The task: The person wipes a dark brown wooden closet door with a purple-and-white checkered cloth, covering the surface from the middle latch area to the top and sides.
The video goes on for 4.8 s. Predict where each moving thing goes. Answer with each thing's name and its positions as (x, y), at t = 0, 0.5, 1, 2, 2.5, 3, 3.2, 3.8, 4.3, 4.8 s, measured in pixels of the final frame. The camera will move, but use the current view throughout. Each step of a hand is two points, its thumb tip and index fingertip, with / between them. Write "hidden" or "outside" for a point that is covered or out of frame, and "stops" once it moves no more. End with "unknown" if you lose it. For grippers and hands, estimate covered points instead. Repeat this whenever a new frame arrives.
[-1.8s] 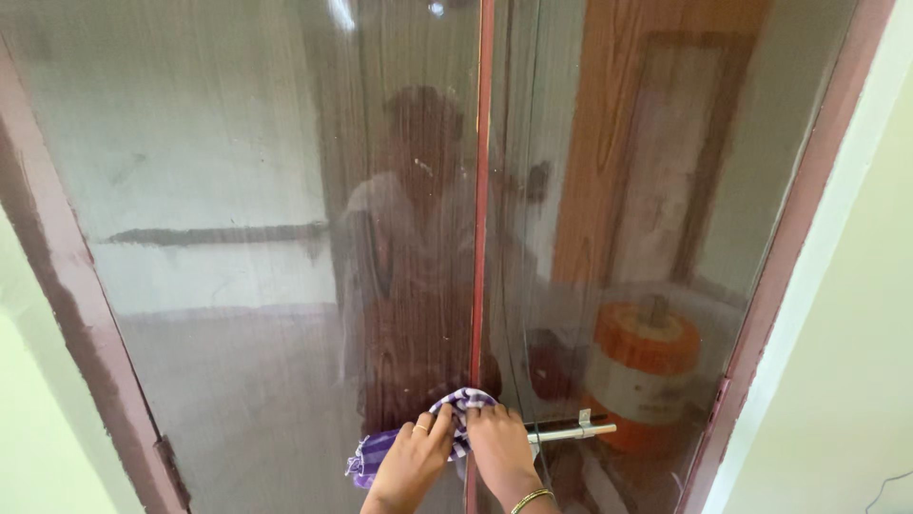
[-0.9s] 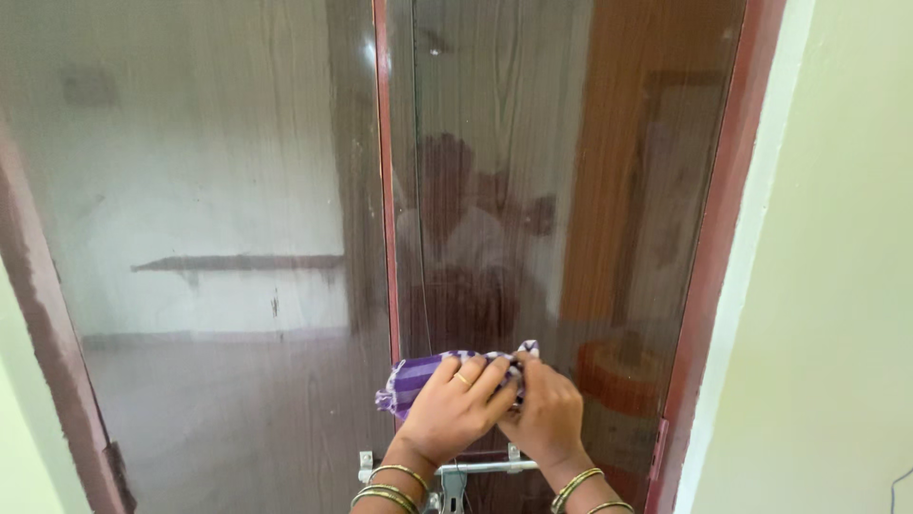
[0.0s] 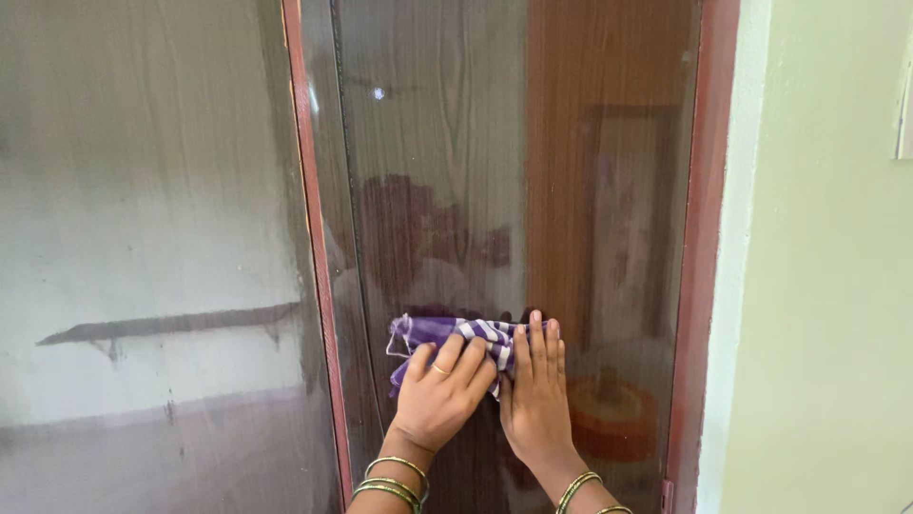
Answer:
purple-and-white checkered cloth: (464, 347) (451, 307) (456, 257) outside outside outside outside outside (630, 81) (631, 156)
left hand: (482, 374)/(484, 361) (433, 307)/(412, 260) (459, 297)/(438, 252) (440, 14)/outside outside outside outside (643, 35)/outside (645, 134)/(661, 74) (645, 207)/(661, 153)
right hand: (504, 373)/(522, 326) (488, 318)/(487, 267) (484, 299)/(469, 260) (461, 30)/outside outside outside outside (667, 48)/outside (676, 133)/(682, 81) (675, 204)/(681, 160)

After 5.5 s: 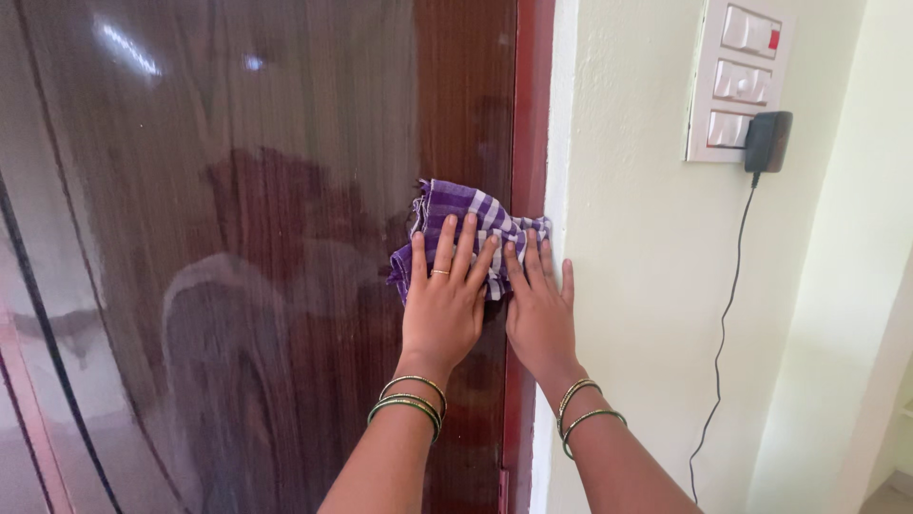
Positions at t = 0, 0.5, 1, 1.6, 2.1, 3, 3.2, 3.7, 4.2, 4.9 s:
purple-and-white checkered cloth: (471, 238) (473, 297) (471, 340) (469, 406) (470, 467) outside outside outside outside outside
left hand: (481, 286)/(490, 235) (482, 345)/(492, 293) (479, 385)/(495, 328) (469, 456)/(495, 394) outside/(497, 462) outside outside outside outside outside
right hand: (521, 293)/(510, 242) (529, 348)/(512, 300) (531, 387)/(511, 341) (529, 444)/(511, 407) (535, 501)/(516, 465) outside outside outside outside outside

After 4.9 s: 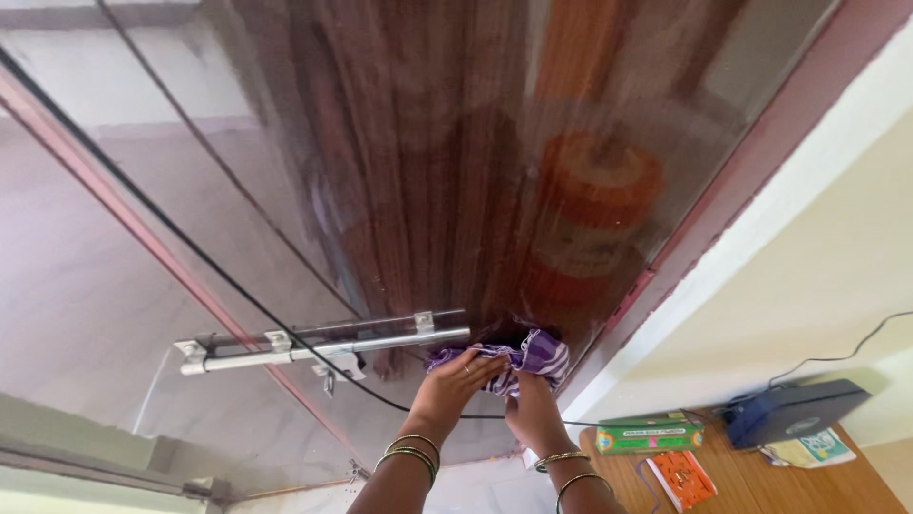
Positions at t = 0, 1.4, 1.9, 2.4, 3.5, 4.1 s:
purple-and-white checkered cloth: (505, 360) (474, 356) (538, 356) (540, 356) (387, 374) (264, 400)
left hand: (466, 393)/(505, 366) (468, 412)/(483, 357) (512, 380)/(517, 339) (526, 344)/(525, 336) (359, 374)/(384, 358) (240, 406)/(250, 383)
right hand: (510, 397)/(511, 368) (490, 383)/(501, 335) (554, 343)/(578, 322) (554, 318)/(569, 321) (403, 350)/(409, 342) (273, 392)/(289, 389)

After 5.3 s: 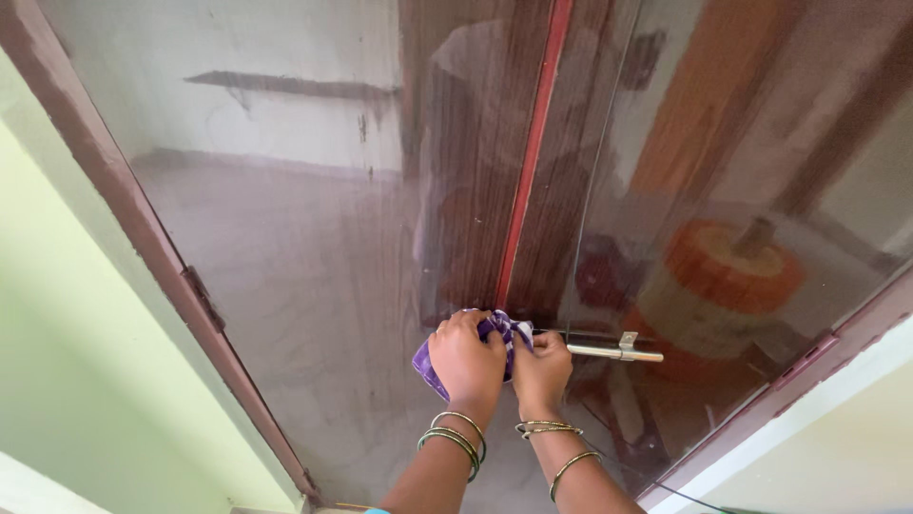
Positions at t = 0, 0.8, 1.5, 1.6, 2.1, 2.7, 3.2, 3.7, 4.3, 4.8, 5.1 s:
purple-and-white checkered cloth: (482, 343) (530, 344) (534, 347) (533, 347) (520, 383) (519, 385) (490, 388) (428, 383) (406, 429) outside outside
silver sliding door bolt with hasp: (571, 348) (582, 347) (584, 346) (581, 344) (552, 341) (535, 340) (512, 339) (533, 342) stops
left hand: (491, 330)/(487, 317) (538, 335)/(531, 323) (516, 349)/(513, 329) (513, 351)/(512, 329) (507, 370)/(510, 353) (499, 375)/(500, 356) (467, 374)/(468, 356) (397, 380)/(400, 358) (364, 427)/(368, 407) outside outside
right hand: (519, 335)/(526, 347) (555, 336)/(564, 349) (548, 333)/(558, 340) (546, 333)/(558, 338) (542, 374)/(572, 367) (538, 374)/(542, 361) (507, 373)/(523, 356) (444, 379)/(465, 357) (424, 422)/(433, 384) (449, 492)/(460, 443) outside/(410, 493)

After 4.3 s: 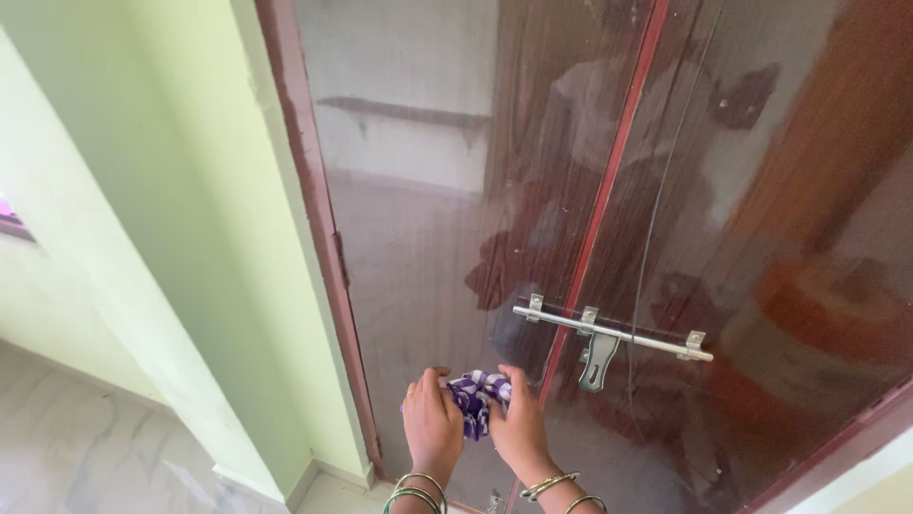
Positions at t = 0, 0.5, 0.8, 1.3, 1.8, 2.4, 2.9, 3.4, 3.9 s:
purple-and-white checkered cloth: (475, 400) (500, 488) outside outside (347, 509) (381, 477) (333, 380) (366, 247) (384, 126)
left hand: (441, 390)/(446, 374) (463, 465)/(472, 480) (429, 504)/(411, 505) outside (328, 486)/(330, 493) (364, 458)/(367, 451) (320, 392)/(324, 376) (370, 282)/(344, 254) (404, 157)/(394, 115)
right hand: (491, 399)/(502, 366) (507, 463)/(522, 422) (460, 495)/(473, 456) (333, 492)/(339, 468) (362, 475)/(375, 471) (362, 489)/(399, 454) (326, 386)/(363, 332) (380, 263)/(401, 212) (429, 152)/(414, 110)

